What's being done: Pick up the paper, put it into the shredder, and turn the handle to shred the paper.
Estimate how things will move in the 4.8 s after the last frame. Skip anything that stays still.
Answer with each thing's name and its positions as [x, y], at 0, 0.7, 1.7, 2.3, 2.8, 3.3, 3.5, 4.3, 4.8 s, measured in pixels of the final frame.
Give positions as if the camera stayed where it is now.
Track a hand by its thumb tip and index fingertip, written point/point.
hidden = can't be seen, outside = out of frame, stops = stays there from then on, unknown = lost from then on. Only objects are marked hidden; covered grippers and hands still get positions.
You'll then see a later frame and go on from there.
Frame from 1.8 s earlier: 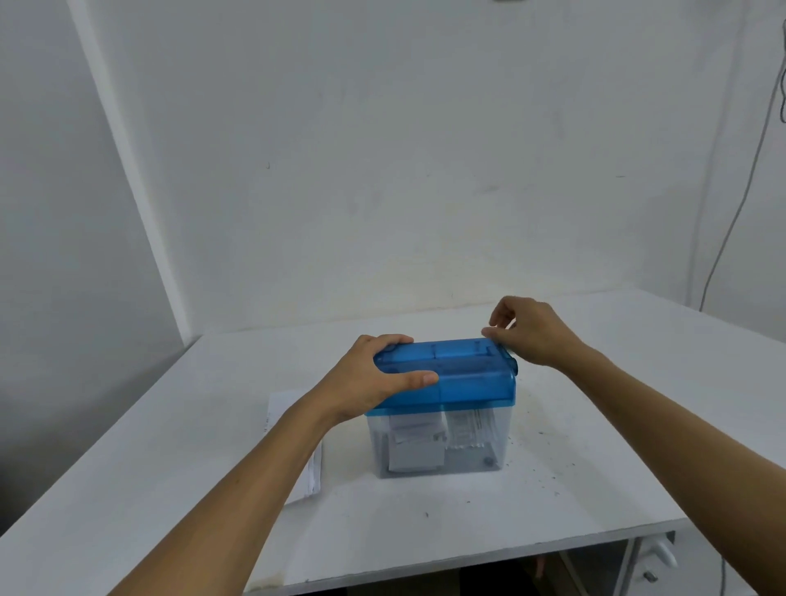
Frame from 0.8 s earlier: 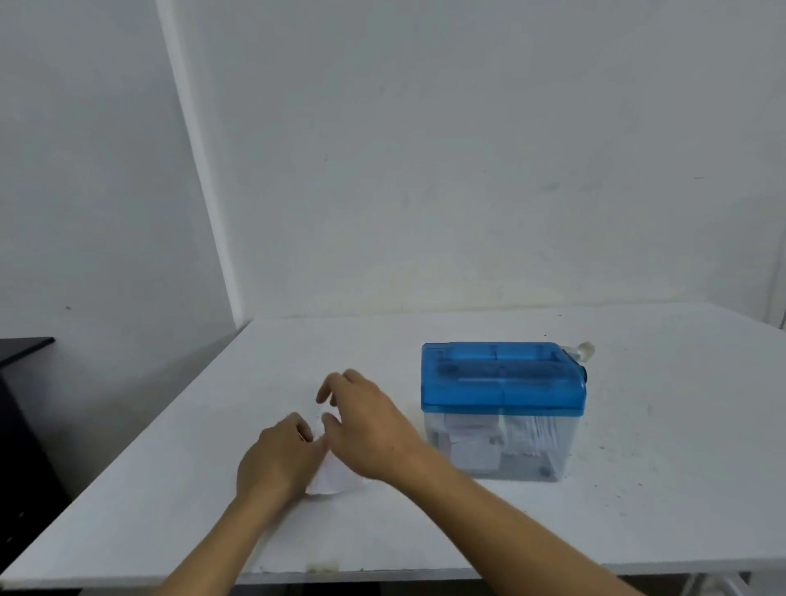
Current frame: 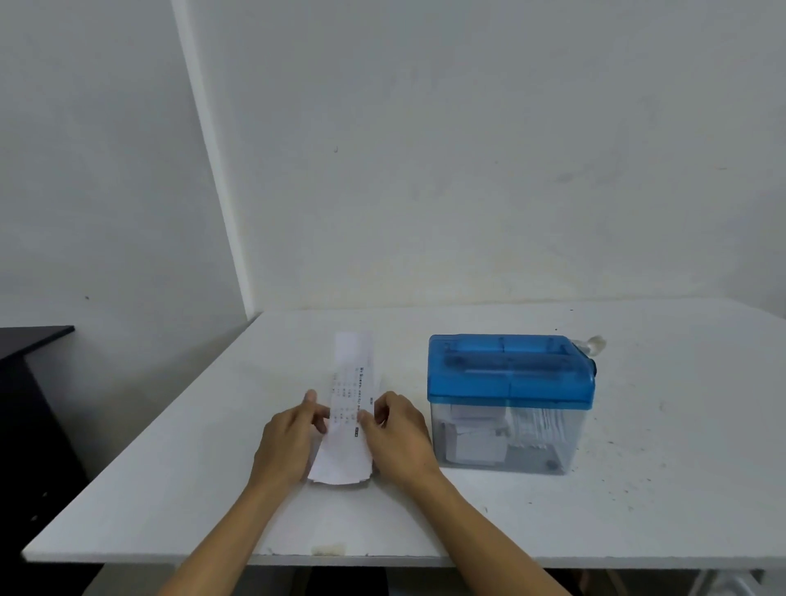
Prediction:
white paper strip with bold print: [348, 409] [373, 401] [354, 410] [361, 315] [475, 233] [540, 261] [535, 254] [548, 354] [564, 274]
left hand: [316, 395]/[333, 420] [346, 421]/[326, 416] [322, 404]/[330, 410] [362, 332]/[358, 314] [457, 244]/[465, 235] [524, 332]/[517, 327] [524, 334]/[523, 317] [502, 330]/[522, 340] [530, 319]/[528, 323]
right hand: [359, 408]/[371, 414] [379, 405]/[379, 367] [369, 413]/[372, 375] [363, 313]/[360, 304] [485, 290]/[469, 290] [541, 319]/[535, 319] [543, 327]/[538, 325] [552, 311]/[540, 325] [547, 268]/[537, 272]

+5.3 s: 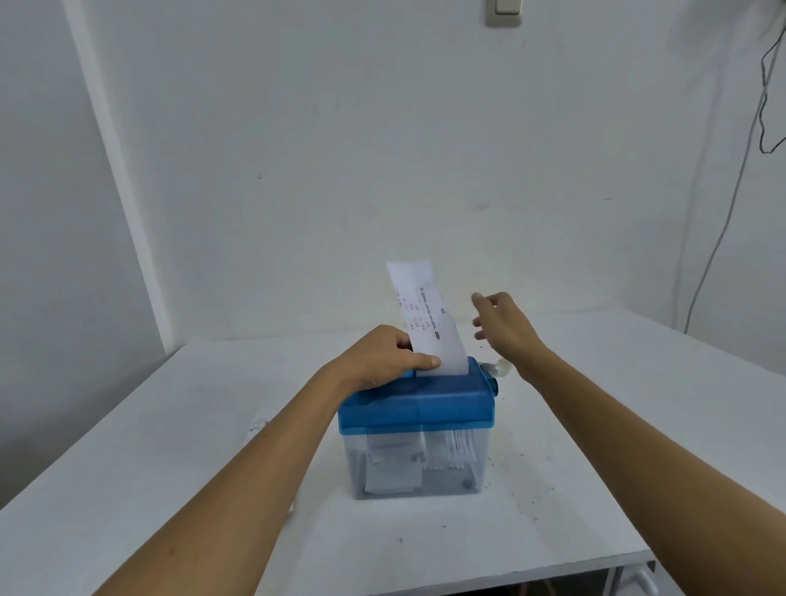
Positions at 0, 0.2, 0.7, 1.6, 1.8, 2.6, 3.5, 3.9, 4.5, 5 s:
white paper strip with bold print: [429, 318] [439, 354] [448, 357] [452, 372] [441, 358] stops
shredder crank handle: [496, 370] [495, 370] [497, 396] [506, 446] [510, 418] [502, 408] [494, 352] [501, 409] [514, 438] [505, 364]
left hand: [438, 360]/[428, 353] [438, 360]/[422, 362] [438, 363]/[433, 357] [462, 407]/[445, 377] [463, 408]/[447, 377] [469, 401]/[456, 369] [469, 401]/[444, 356] [471, 398]/[444, 361] [475, 401]/[446, 371] [473, 405]/[447, 367]
right hand: [475, 295]/[477, 307] [504, 383]/[475, 359] [472, 419]/[472, 385] [501, 462]/[522, 464] [517, 450]/[544, 448] [492, 396]/[489, 426] [475, 321]/[492, 336] [487, 401]/[484, 420] [503, 421]/[537, 471] [481, 328]/[502, 342]

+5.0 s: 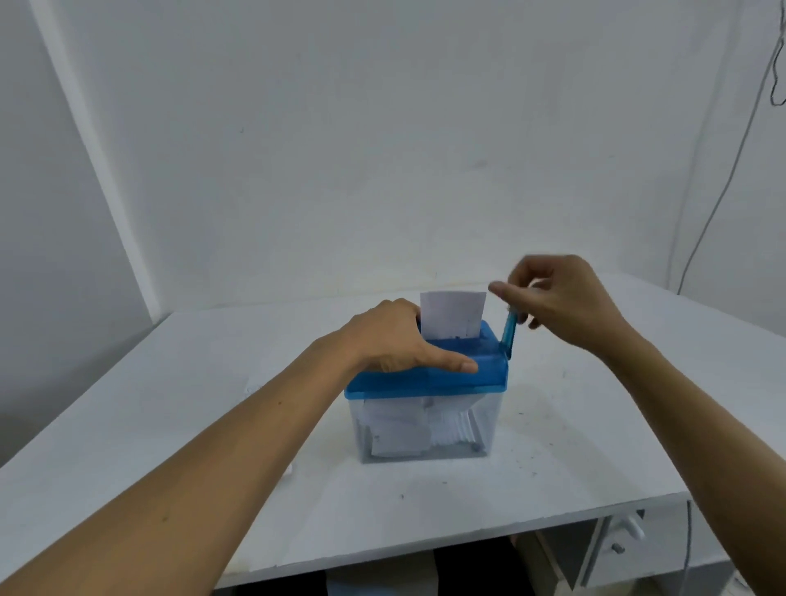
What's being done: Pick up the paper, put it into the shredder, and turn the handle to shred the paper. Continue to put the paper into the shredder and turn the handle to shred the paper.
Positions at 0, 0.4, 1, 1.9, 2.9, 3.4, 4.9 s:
white paper strip with doodle: [252, 391] [252, 391] [252, 391] [252, 391] [252, 391] [252, 391] [247, 406]
shredder crank handle: [512, 320] [504, 338] [518, 402] [510, 365] [501, 331] [511, 325] [511, 325]
left hand: [477, 363]/[447, 328] [478, 360]/[444, 338] [484, 356]/[461, 331] [480, 359]/[456, 335] [475, 346]/[449, 322] [271, 345]/[274, 351] [231, 409]/[231, 414]
right hand: [485, 284]/[505, 299] [476, 300]/[501, 329] [511, 368]/[517, 426] [497, 351]/[493, 364] [483, 309]/[492, 300] [339, 286]/[336, 262] [276, 404]/[286, 400]

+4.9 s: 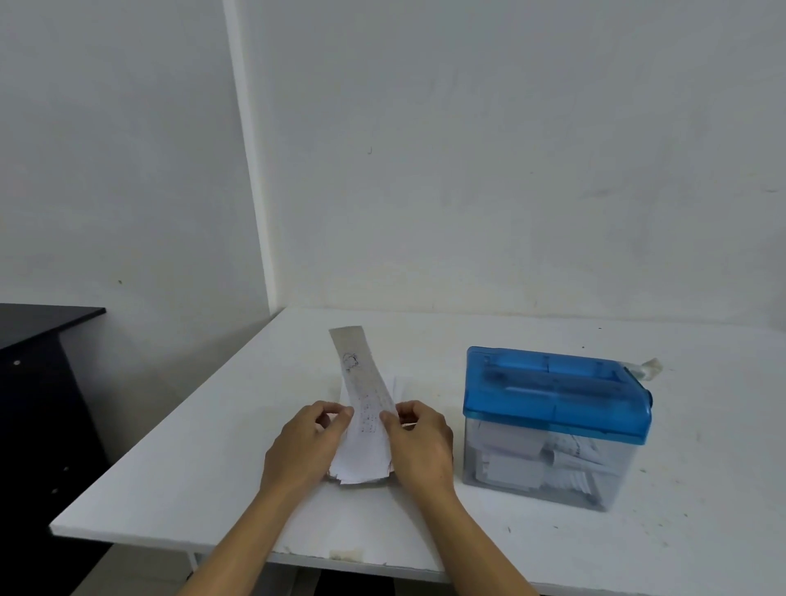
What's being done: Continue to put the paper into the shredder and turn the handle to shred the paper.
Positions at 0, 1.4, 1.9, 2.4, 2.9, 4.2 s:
white paper strip with doodle: [362, 406] [600, 263] [565, 332] [567, 340] [563, 346] [579, 337]
shredder crank handle: [642, 371] [642, 371] [642, 371] [642, 371] [642, 371] [665, 372]
left hand: [346, 405]/[343, 410] [553, 272]/[536, 288] [501, 339]/[495, 343] [510, 350]/[501, 349] [508, 346]/[507, 335] [565, 390]/[518, 334]
right hand: [386, 408]/[392, 406] [557, 297]/[555, 288] [537, 350]/[534, 339] [536, 350]/[555, 365] [681, 401]/[631, 346] [646, 383]/[666, 354]

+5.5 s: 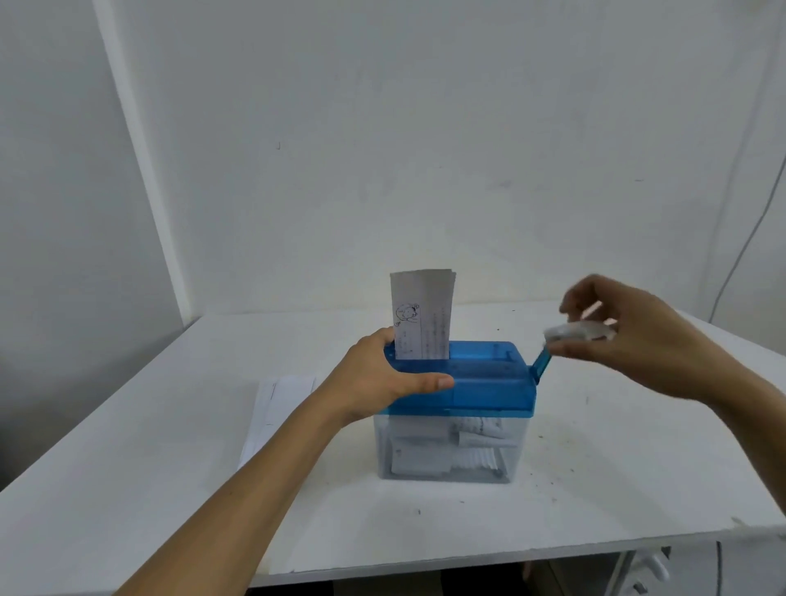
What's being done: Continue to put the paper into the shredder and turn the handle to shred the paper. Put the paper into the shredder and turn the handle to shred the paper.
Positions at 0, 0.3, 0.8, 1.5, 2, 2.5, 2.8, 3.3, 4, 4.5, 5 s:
shredder crank handle: [556, 339] [527, 353] [541, 427] [533, 366] [556, 423] [524, 334] [537, 409] [553, 332] [530, 358] [534, 364] [538, 369]
left hand: [451, 371]/[420, 324] [450, 372]/[417, 327] [452, 372]/[413, 328] [455, 374]/[419, 333] [458, 376]/[424, 339] [458, 379]/[424, 341] [458, 379]/[425, 345] [460, 380]/[426, 340] [458, 375]/[426, 340] [317, 307]/[329, 312] [259, 419]/[252, 426]
right hand: [543, 346]/[560, 321] [506, 333]/[513, 344] [530, 425]/[546, 454] [510, 364]/[510, 378] [542, 443]/[566, 447] [514, 317]/[517, 321] [523, 390]/[508, 409] [544, 338]/[550, 336] [510, 345]/[504, 350] [349, 301]/[342, 305] [270, 432]/[311, 411]

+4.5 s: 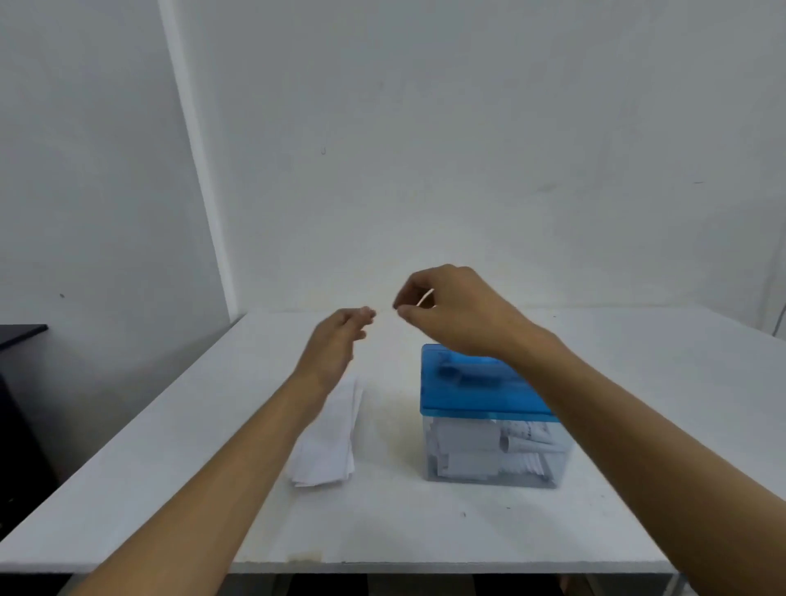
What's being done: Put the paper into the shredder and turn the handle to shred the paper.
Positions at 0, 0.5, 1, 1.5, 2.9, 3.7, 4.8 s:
blank white paper strip: [328, 440] [328, 440] [332, 409] [330, 420] [339, 287] [511, 252] [504, 263]
left hand: [366, 307]/[376, 313] [305, 414]/[299, 420] [302, 415]/[294, 412] [308, 413]/[297, 420] [320, 289]/[332, 281] [454, 304]/[457, 329] [450, 351]/[456, 343]
right hand: [400, 303]/[393, 307] [317, 426]/[354, 408] [359, 416]/[377, 381] [352, 410]/[360, 398] [355, 315]/[361, 274] [475, 330]/[471, 309] [477, 284]/[468, 296]

